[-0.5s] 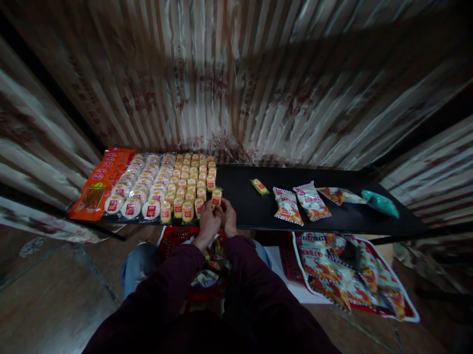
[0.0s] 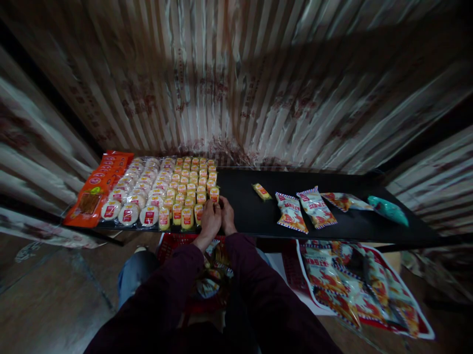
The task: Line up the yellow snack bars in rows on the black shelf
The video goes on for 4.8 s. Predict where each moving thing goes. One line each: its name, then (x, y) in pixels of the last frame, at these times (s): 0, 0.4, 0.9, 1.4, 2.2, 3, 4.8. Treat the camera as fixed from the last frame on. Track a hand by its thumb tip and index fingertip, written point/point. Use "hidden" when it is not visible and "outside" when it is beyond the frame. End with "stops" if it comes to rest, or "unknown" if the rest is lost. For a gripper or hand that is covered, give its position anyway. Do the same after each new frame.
left hand: (216, 205)/(214, 199) (219, 206)/(215, 199) (221, 207)/(218, 198) (219, 207)/(217, 199) (220, 220)/(222, 211) (187, 276)/(189, 264) (194, 263)/(196, 262)
right hand: (216, 204)/(216, 197) (215, 203)/(215, 197) (215, 204)/(213, 197) (214, 205)/(214, 197) (218, 217)/(218, 205) (201, 277)/(197, 264) (207, 270)/(206, 252)

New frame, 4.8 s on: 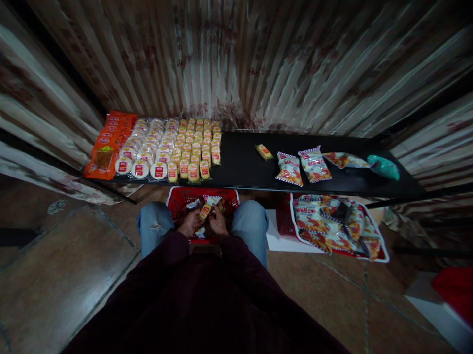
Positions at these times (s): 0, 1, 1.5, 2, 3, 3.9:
right hand: (212, 217)/(211, 204) (209, 214)/(209, 214) (210, 214)/(210, 215) (208, 215)/(208, 212) stops

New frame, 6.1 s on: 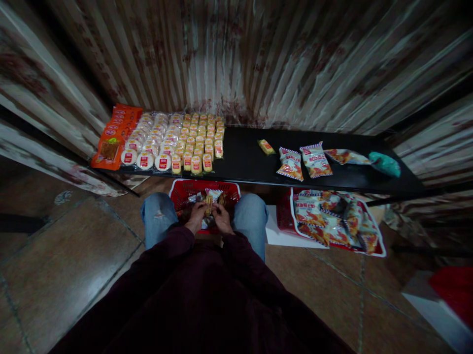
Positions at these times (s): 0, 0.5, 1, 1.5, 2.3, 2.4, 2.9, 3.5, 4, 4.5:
yellow snack bar: (208, 205) (213, 202) (218, 195) (223, 182) (223, 164) (223, 163) (222, 159) stops
left hand: (210, 205)/(206, 205) (210, 206)/(211, 204) (212, 202)/(215, 198) (215, 190)/(220, 182) (222, 171)/(224, 163) (223, 170)/(224, 162) (225, 164)/(224, 158) stops
right hand: (212, 208)/(211, 206) (213, 206)/(212, 203) (219, 200)/(219, 195) (224, 187)/(223, 181) (225, 167)/(225, 160) (225, 166)/(225, 159) (224, 162)/(225, 156) stops

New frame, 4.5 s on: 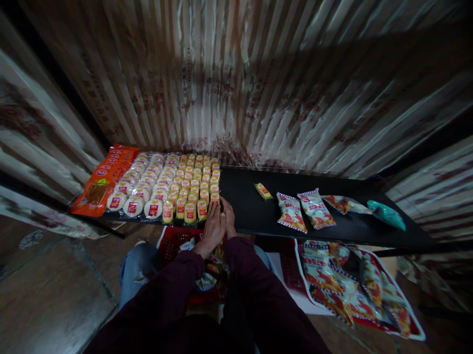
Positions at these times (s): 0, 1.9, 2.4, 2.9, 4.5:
left hand: (224, 214)/(222, 205) (195, 280)/(197, 275) unknown
right hand: (219, 209)/(218, 198) (204, 272)/(203, 267) (198, 272)/(198, 262) unknown

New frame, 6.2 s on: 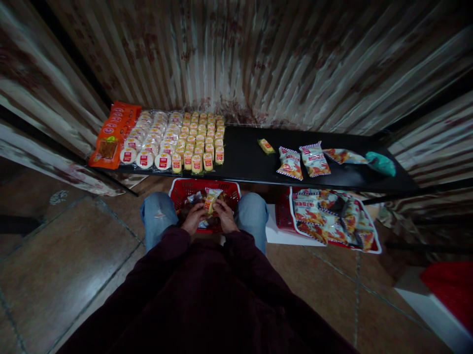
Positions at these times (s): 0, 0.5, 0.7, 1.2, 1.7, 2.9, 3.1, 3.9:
yellow snack bar: (209, 205) (211, 201) (209, 203) (207, 204) (206, 206) (210, 203) (212, 203) (219, 188)
left hand: (208, 210)/(207, 207) (213, 210)/(212, 205) (210, 209)/(210, 202) (206, 208)/(207, 204) (205, 210)/(206, 204) (209, 207)/(206, 207) (210, 210)/(207, 206) (215, 198)/(216, 193)
right hand: (214, 204)/(214, 201) (214, 203)/(214, 202) (215, 203)/(213, 202) (214, 204)/(212, 201) (212, 204)/(210, 201) (208, 210)/(209, 204) (211, 209)/(212, 201) (220, 196)/(221, 187)

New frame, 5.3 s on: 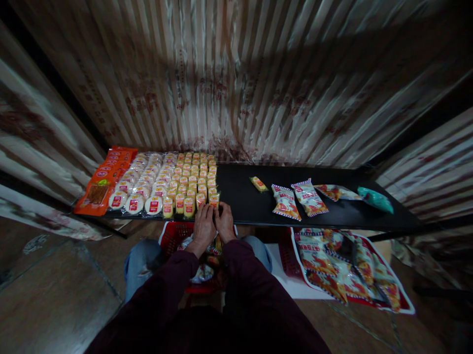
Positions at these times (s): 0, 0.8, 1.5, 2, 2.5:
left hand: (212, 219)/(215, 208) (207, 218)/(211, 205) (207, 217)/(209, 203) (206, 219)/(209, 205) (207, 236)/(213, 222)
right hand: (217, 209)/(216, 205) (215, 209)/(217, 199) (213, 207)/(213, 198) (212, 209)/(214, 200) (217, 221)/(217, 214)

